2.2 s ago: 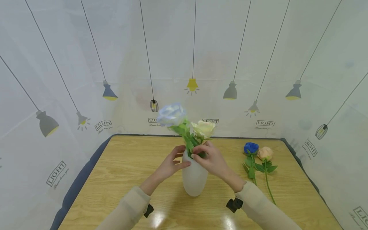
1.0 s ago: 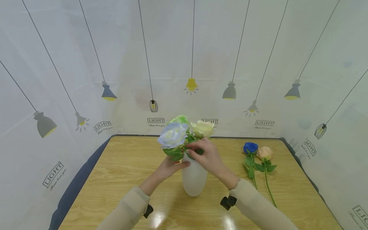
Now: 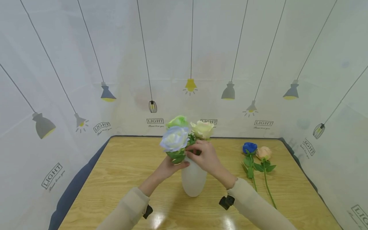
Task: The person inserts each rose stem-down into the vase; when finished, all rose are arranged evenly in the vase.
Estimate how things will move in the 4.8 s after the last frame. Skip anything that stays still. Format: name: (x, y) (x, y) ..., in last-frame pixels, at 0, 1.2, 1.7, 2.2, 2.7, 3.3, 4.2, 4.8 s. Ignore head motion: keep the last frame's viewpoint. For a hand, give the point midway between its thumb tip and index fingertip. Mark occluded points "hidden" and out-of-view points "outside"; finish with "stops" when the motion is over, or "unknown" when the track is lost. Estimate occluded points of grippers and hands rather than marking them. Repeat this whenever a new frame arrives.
dark blue rose: (250, 149) (250, 149) (250, 149) (250, 149) (250, 149) (248, 148) (244, 143) (238, 133)
right hand: (186, 150) (227, 158) (243, 159) (252, 160) (252, 168) (249, 174) (244, 171) (239, 165)

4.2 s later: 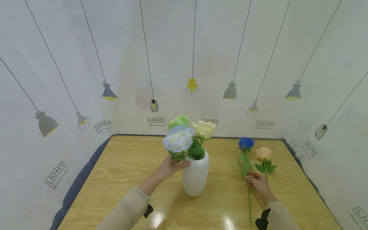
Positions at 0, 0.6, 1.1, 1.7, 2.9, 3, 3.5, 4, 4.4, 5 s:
dark blue rose: (246, 144) (240, 133) (236, 121) (239, 103) (299, 84) (302, 87) (273, 92) (241, 101) (227, 107) (221, 111)
right hand: (245, 172) (240, 165) (234, 157) (233, 146) (238, 120) (239, 120) (223, 130) (209, 140) (204, 146) (204, 148)

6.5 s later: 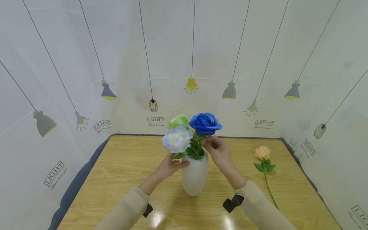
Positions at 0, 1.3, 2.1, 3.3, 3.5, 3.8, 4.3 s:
dark blue rose: (205, 125) (200, 130) (206, 131) stops
right hand: (203, 141) (199, 145) (220, 145) (263, 163) (267, 165) (269, 170) (269, 174)

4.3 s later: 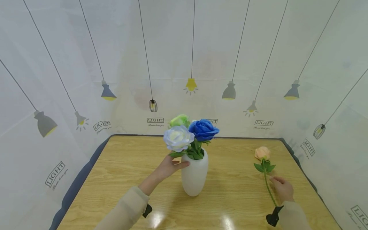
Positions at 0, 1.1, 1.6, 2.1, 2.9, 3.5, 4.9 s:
peach rose: (262, 153) (262, 155) (266, 145) (257, 126) (254, 107) (260, 90) (200, 109)
right hand: (269, 174) (261, 178) (257, 168) (246, 158) (236, 148) (232, 141) (201, 147)

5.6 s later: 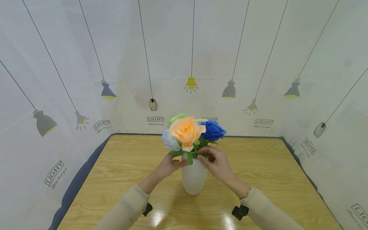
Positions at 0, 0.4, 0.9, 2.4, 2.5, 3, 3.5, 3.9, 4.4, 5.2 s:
peach rose: (187, 132) (180, 138) (193, 174) (194, 161) (194, 161) (188, 159) (193, 146) (197, 139) (196, 145) (194, 143)
right hand: (198, 153) (197, 153) (194, 158) (206, 154) (205, 155) (196, 158) (198, 151) stops

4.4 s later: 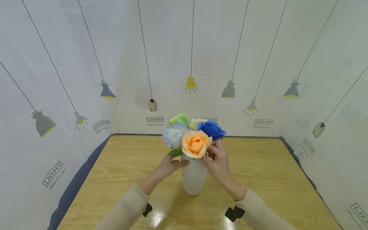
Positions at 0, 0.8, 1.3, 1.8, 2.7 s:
peach rose: (195, 144) (193, 143) (195, 144) (193, 152) (199, 146)

